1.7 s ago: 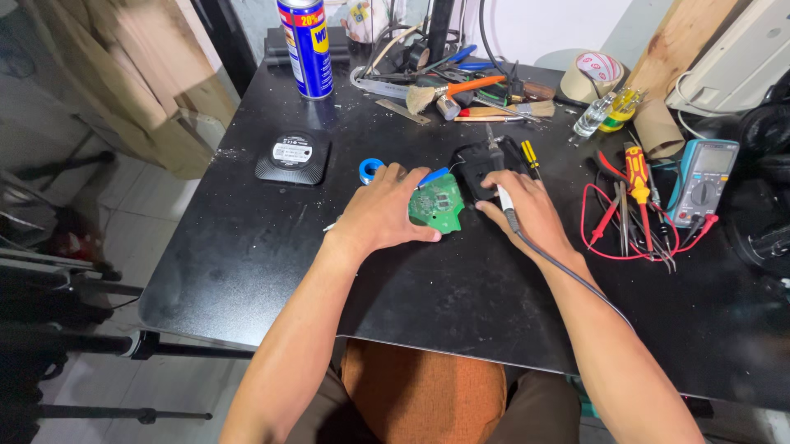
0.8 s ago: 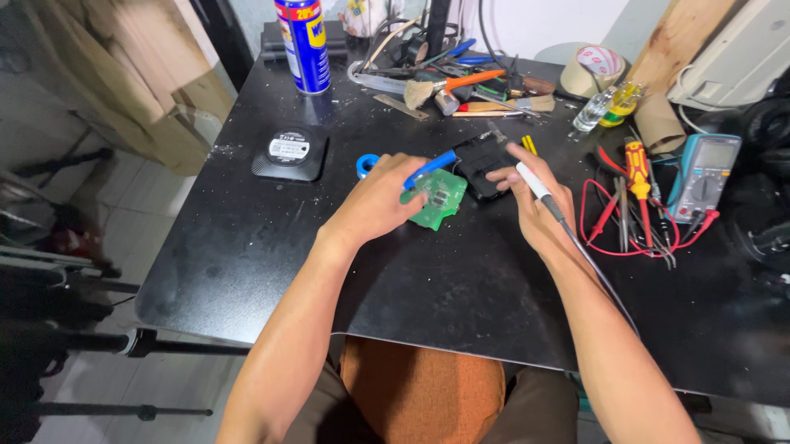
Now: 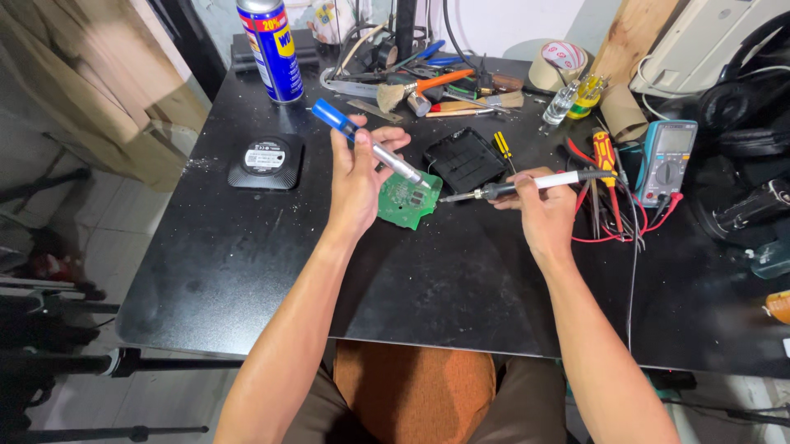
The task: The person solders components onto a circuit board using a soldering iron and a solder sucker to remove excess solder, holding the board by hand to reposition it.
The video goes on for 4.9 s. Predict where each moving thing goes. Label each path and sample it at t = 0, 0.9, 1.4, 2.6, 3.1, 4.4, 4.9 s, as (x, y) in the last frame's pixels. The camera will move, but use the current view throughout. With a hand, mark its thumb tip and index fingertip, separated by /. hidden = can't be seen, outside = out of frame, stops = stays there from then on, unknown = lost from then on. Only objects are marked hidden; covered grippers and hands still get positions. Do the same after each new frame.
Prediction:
white-handled soldering iron: (518, 186) (515, 191) (514, 191) (507, 200) (508, 196) stops
blue and silver solder sucker: (370, 143) (372, 153) (373, 156) (373, 155) (374, 157) (377, 185) (379, 183)
left hand: (361, 132)/(367, 122) (369, 144)/(370, 134) (371, 142)/(371, 135) (372, 144)/(371, 137) (371, 146)/(370, 139) (413, 222)/(384, 176) (417, 221)/(381, 176)
right hand: (521, 175)/(512, 179) (512, 181)/(504, 183) (509, 183)/(502, 186) (497, 193)/(497, 191) (504, 188)/(499, 190) (510, 186)/(503, 187) (510, 183)/(503, 185)

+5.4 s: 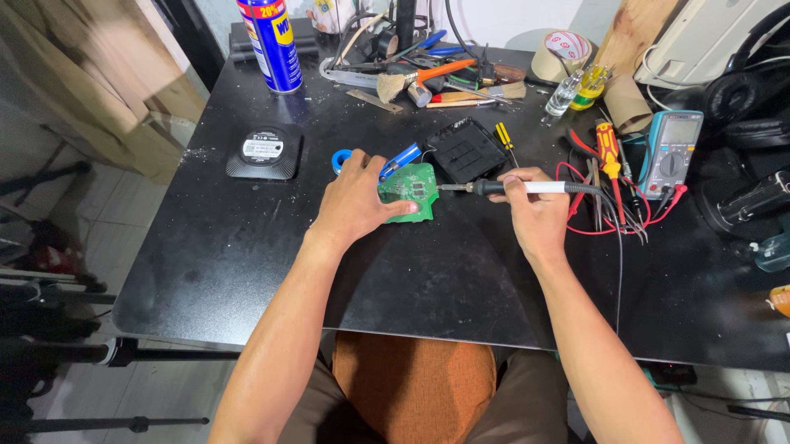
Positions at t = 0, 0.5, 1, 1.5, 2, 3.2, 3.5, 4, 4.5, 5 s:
blue and silver solder sucker: (378, 175) (367, 168) (336, 164) (347, 136) (384, 159) (393, 166) stops
blue solder wire spool: (342, 160) (343, 160) (344, 160) (348, 122) (401, 147) (409, 152) stops
left hand: (415, 213)/(380, 170) (396, 182)/(371, 159) (355, 172)/(345, 157) (365, 139)/(346, 127) (414, 164)/(392, 148) (424, 169)/(402, 157) stops
right hand: (511, 177)/(503, 178) (515, 175)/(507, 176) (523, 168)/(515, 170) (523, 171)/(516, 171) (527, 174)/(517, 177) (523, 177)/(513, 179) stops

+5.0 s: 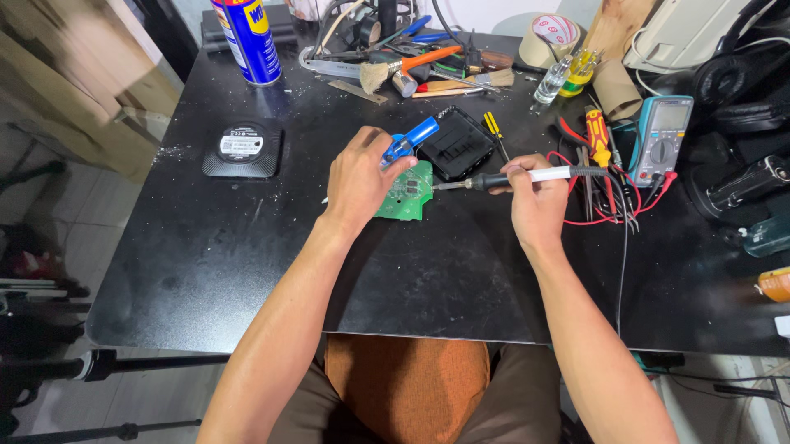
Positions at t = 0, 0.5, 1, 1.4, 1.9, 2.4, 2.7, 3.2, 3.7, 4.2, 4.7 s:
blue and silver solder sucker: (383, 159) (381, 158) (385, 161) (385, 161) (382, 160) (380, 160) (381, 161) (380, 161) (381, 163) (382, 164) (360, 154)
blue solder wire spool: (397, 146) (396, 145) (400, 146) (399, 146) (397, 146) (395, 146) (395, 149) (394, 149) (396, 150) (397, 150) (372, 143)
left hand: (414, 162)/(393, 152) (414, 161)/(390, 150) (417, 163)/(393, 151) (416, 166)/(393, 153) (414, 163)/(392, 153) (413, 164)/(391, 153) (413, 165)/(390, 151) (413, 167)/(389, 152) (413, 167)/(390, 152) (415, 169)/(393, 155) (391, 157)/(365, 148)

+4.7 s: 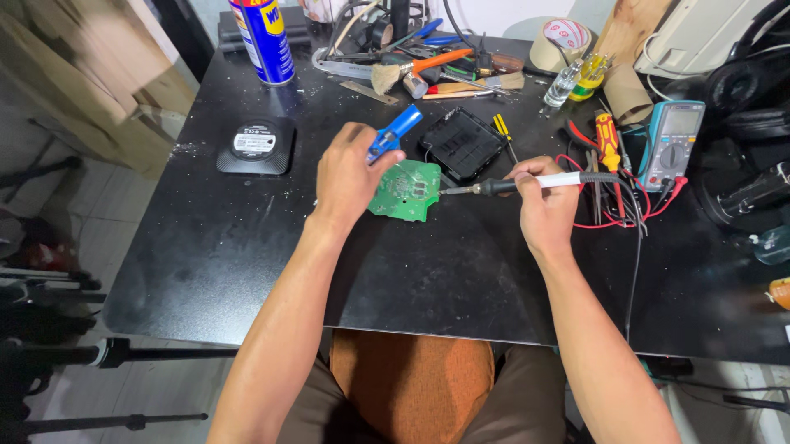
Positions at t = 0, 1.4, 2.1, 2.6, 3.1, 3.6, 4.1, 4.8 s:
white-handled soldering iron: (518, 184) (517, 182) (519, 181) (535, 174) (549, 169) (545, 162) (398, 130) (372, 107)
blue and silver solder sucker: (372, 153) (386, 136) (388, 140) (279, 121) (251, 125) (248, 121) (259, 126) (244, 127)
blue solder wire spool: (384, 142) hidden hidden (338, 157) stops
left hand: (401, 156)/(376, 147) (385, 127)/(373, 104) (386, 131)/(374, 113) (222, 99)/(266, 93) (227, 108)/(242, 115) (215, 111)/(226, 117) (208, 122)/(216, 123) (186, 126)/(203, 116)
right hand: (522, 175)/(514, 176) (520, 171)/(512, 174) (523, 171)/(515, 173) (539, 162)/(533, 164) (553, 163)/(549, 168) (551, 153)/(537, 139) (358, 143)/(373, 117) (343, 114)/(350, 101)

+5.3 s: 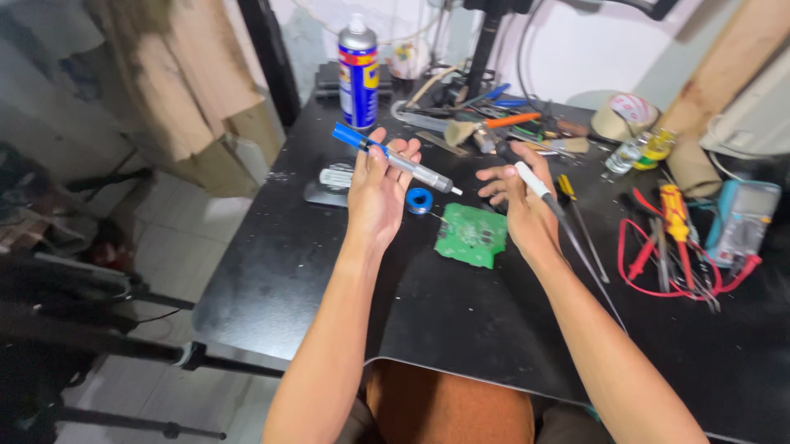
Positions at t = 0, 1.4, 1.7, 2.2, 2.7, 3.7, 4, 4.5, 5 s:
white-handled soldering iron: (526, 174) (576, 240) (576, 240) (574, 241) (573, 242) (575, 241) stops
blue and silver solder sucker: (395, 159) (444, 188) (444, 192) (443, 194) (442, 194) (448, 201) (447, 203) (451, 206) (454, 200)
left hand: (372, 146)/(381, 127) (436, 177)/(443, 167) (433, 179)/(441, 171) (434, 182)/(442, 174) (434, 183)/(440, 175) (442, 190)/(444, 182) (440, 194)/(441, 187) (447, 199)/(445, 189) (450, 192)/(448, 182)
right hand: (512, 166)/(513, 146) (579, 229)/(567, 231) (579, 231)/(567, 231) (577, 232)/(566, 232) (577, 233)/(567, 233) (577, 232)/(568, 231) (580, 231)/(569, 232) stops

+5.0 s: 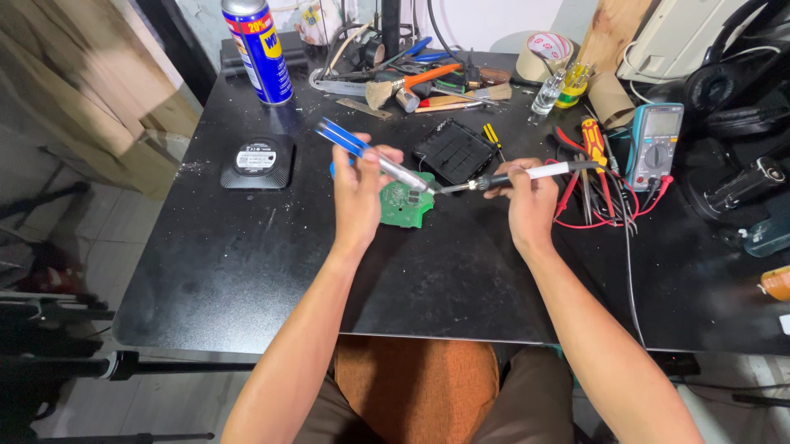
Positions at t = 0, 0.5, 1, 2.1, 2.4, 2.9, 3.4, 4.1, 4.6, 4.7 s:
blue and silver solder sucker: (377, 157) (297, 133) (255, 130) (366, 156) (369, 157) (370, 156) (370, 155) (370, 160) stops
left hand: (369, 149)/(369, 138) (228, 104)/(293, 129) (238, 116)/(253, 122) (359, 144)/(362, 137) (363, 146)/(365, 141) (368, 146)/(369, 140) (366, 146)/(367, 140) (365, 151)/(366, 145) (369, 152)/(370, 145) (371, 151)/(372, 145)
right hand: (516, 167)/(507, 169) (519, 156)/(513, 157) (522, 157)/(517, 156) (508, 173)/(502, 175) stops

